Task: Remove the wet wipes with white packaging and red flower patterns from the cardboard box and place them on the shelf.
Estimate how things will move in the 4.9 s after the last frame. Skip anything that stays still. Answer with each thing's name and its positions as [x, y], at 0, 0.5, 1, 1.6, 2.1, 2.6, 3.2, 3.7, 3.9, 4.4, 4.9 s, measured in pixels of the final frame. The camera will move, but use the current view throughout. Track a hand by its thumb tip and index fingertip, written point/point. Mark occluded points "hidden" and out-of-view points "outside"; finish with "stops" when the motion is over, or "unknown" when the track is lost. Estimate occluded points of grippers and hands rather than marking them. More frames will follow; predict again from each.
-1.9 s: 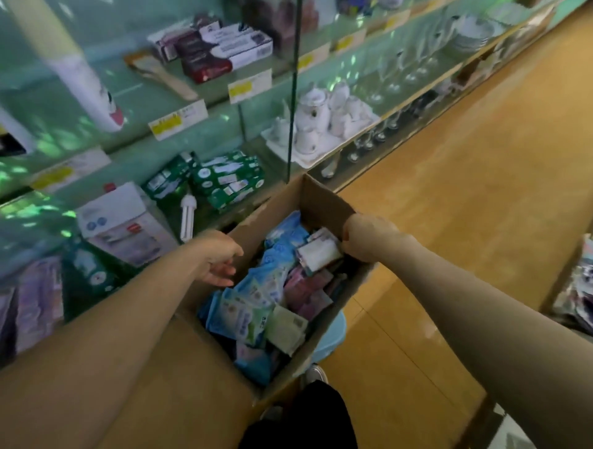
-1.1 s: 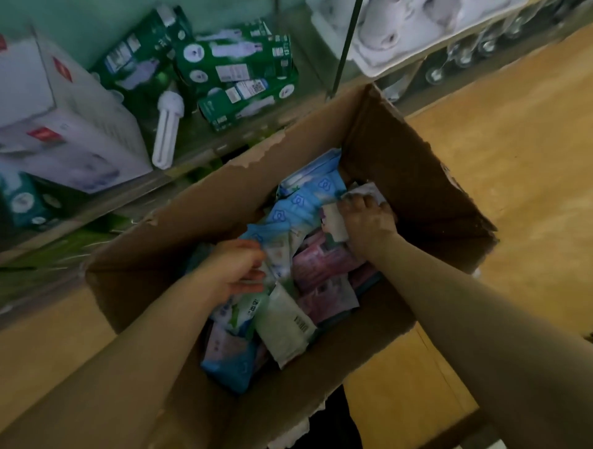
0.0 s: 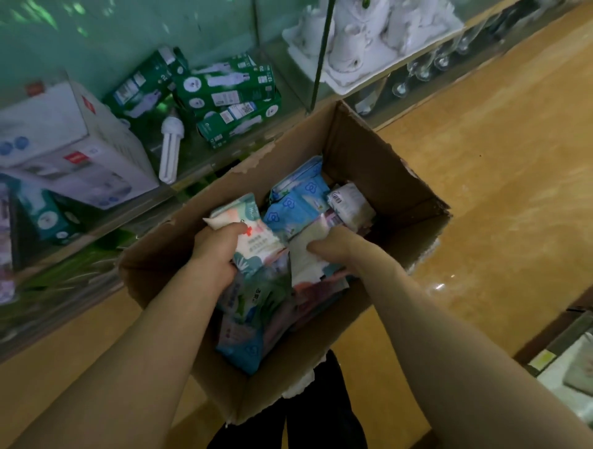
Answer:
white wet wipes pack with red flower: [247, 236] [370, 231] hidden hidden hidden hidden hidden hidden hidden hidden hidden
white wet wipes pack with red flower: [312, 255] [489, 262] hidden hidden hidden hidden hidden hidden hidden hidden hidden
left hand: [251, 230]/[245, 227] [369, 234]/[357, 194] unknown
right hand: [308, 244]/[321, 240] [488, 291]/[489, 269] unknown

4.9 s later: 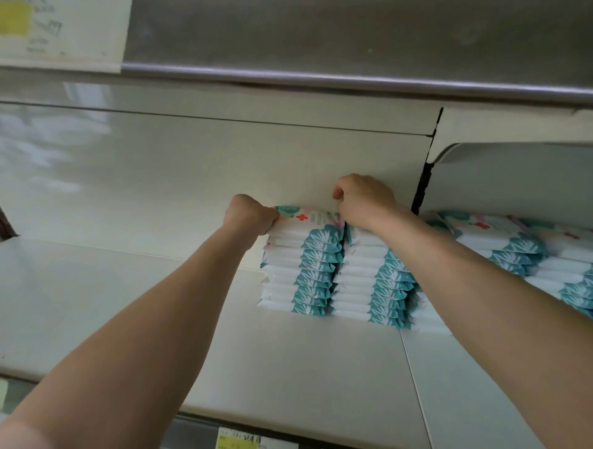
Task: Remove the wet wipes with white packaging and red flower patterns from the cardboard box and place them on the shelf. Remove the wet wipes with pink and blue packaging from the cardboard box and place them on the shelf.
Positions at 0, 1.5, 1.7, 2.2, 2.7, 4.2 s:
white wet wipes pack with red flower: [307, 224] hidden [315, 235] [315, 235] hidden hidden
left hand: [274, 213]/[265, 216] [233, 239]/[231, 223] [184, 270]/[180, 247] outside unknown
right hand: [344, 201]/[335, 194] [266, 251]/[255, 244] [228, 280]/[215, 274] outside unknown

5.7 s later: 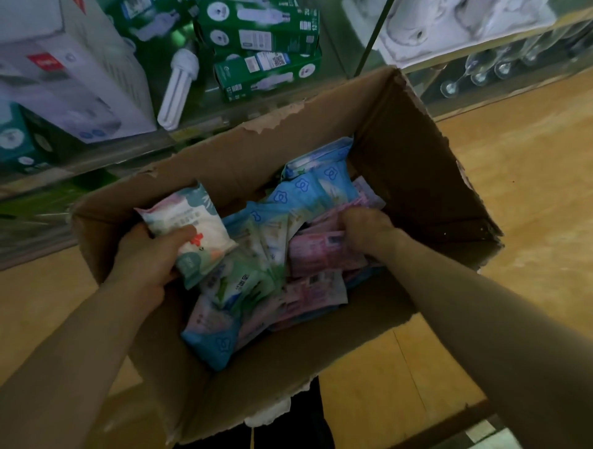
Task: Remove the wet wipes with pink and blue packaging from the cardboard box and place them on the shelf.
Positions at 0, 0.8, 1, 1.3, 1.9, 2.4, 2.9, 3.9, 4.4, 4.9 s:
white wet wipes pack with red flower: [188, 231] [178, 203] [177, 198] [173, 193] [179, 195] [204, 226] [241, 187] hidden hidden hidden
pink and blue wet wipes pack: [211, 331] [211, 331] [211, 331] [211, 331] [234, 317] [254, 304] [353, 244] hidden hidden hidden
blue and green wet wipes pack: [236, 280] [224, 266] [290, 236] [289, 258] [283, 265] [283, 265] [283, 265] hidden hidden hidden
left hand: [193, 225]/[178, 211] [168, 207]/[159, 178] [163, 203]/[155, 173] [160, 200]/[153, 170] [160, 202]/[158, 173] [194, 234]/[190, 209] [230, 209]/[235, 166] unknown
right hand: [344, 226]/[342, 218] [241, 285]/[252, 261] [313, 248]/[320, 216] [273, 237]/[273, 212] [204, 304]/[212, 281] [244, 291]/[260, 274] [355, 259]/[371, 289] unknown

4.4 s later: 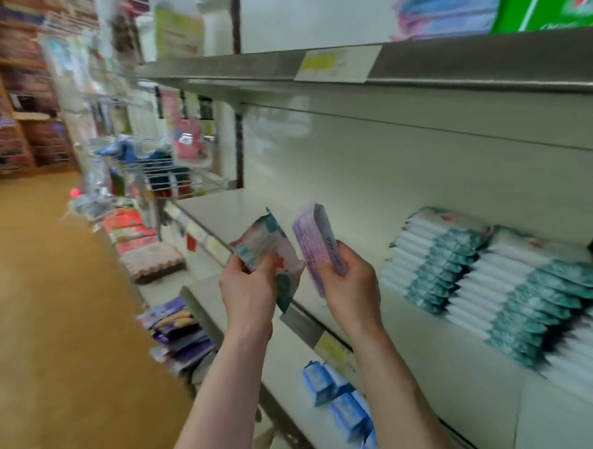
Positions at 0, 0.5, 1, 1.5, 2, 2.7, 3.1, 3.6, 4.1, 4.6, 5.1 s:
white wet wipes pack with red flower: [270, 256] [300, 222] [316, 227] [322, 207] [403, 177] [448, 204] [433, 203] [433, 203] [433, 203] [433, 203] hidden
pink and blue wet wipes pack: [319, 245] [331, 222] [339, 229] [352, 244] [352, 244] [352, 244] [352, 244] [350, 248] [351, 251] [339, 247] [339, 247]
left hand: [274, 254]/[271, 246] [311, 231]/[314, 227] [324, 237]/[325, 232] [330, 216]/[334, 213] [409, 174]/[420, 179] [431, 206]/[439, 195] [398, 200]/[402, 201] [335, 237]/[337, 241] [332, 241]/[338, 242] [295, 224]/[299, 214] [190, 274]/[192, 259]
right hand: [322, 257]/[318, 258] [338, 233]/[335, 239] [360, 239]/[356, 236] [353, 208]/[349, 221] [444, 163]/[448, 179] [480, 223]/[490, 234] [452, 193]/[455, 198] [363, 260]/[360, 254] [357, 256]/[356, 252] [322, 229]/[321, 231] [227, 267]/[223, 267]

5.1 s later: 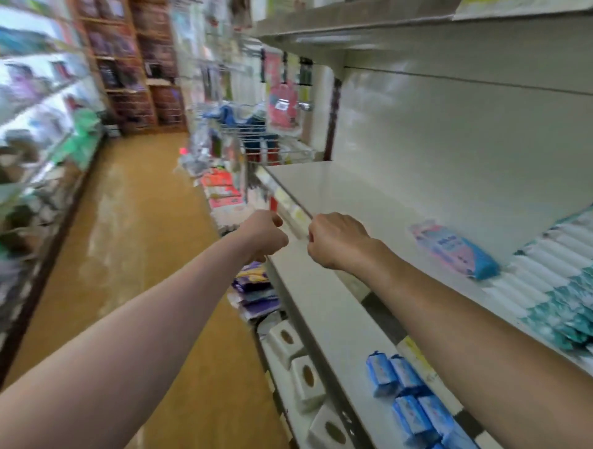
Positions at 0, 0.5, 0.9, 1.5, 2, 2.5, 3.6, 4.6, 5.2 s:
pink and blue wet wipes pack: hidden hidden hidden outside outside outside hidden outside [177, 261]
pink and blue wet wipes pack: hidden hidden hidden outside outside outside outside outside [236, 229]
left hand: [282, 238]/[284, 224] [2, 386]/[1, 349] outside unknown
right hand: [319, 239]/[314, 238] [56, 370]/[60, 375] outside unknown

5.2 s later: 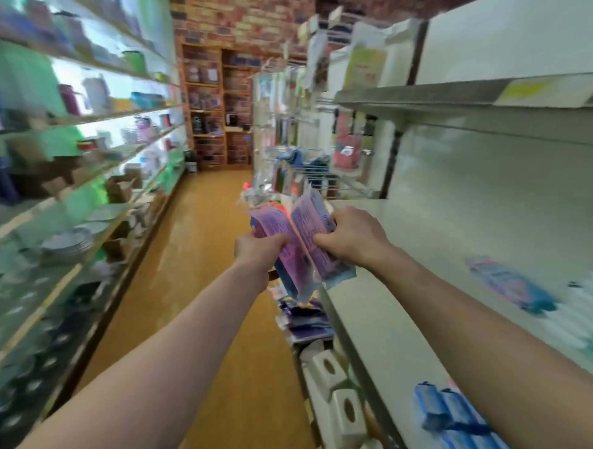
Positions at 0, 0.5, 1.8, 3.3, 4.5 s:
pink and blue wet wipes pack: [285, 252] [444, 238] [459, 229] [510, 257] [492, 228]
pink and blue wet wipes pack: [322, 237] [474, 224] [504, 265] [497, 266] [497, 266]
left hand: [289, 241]/[284, 236] [451, 226]/[444, 223] [458, 224]/[457, 224] [495, 248]/[498, 246] [505, 227]/[498, 236]
right hand: [318, 235]/[334, 241] [469, 220]/[490, 228] [515, 251]/[507, 259] [554, 268]/[546, 266] [517, 237]/[514, 238]

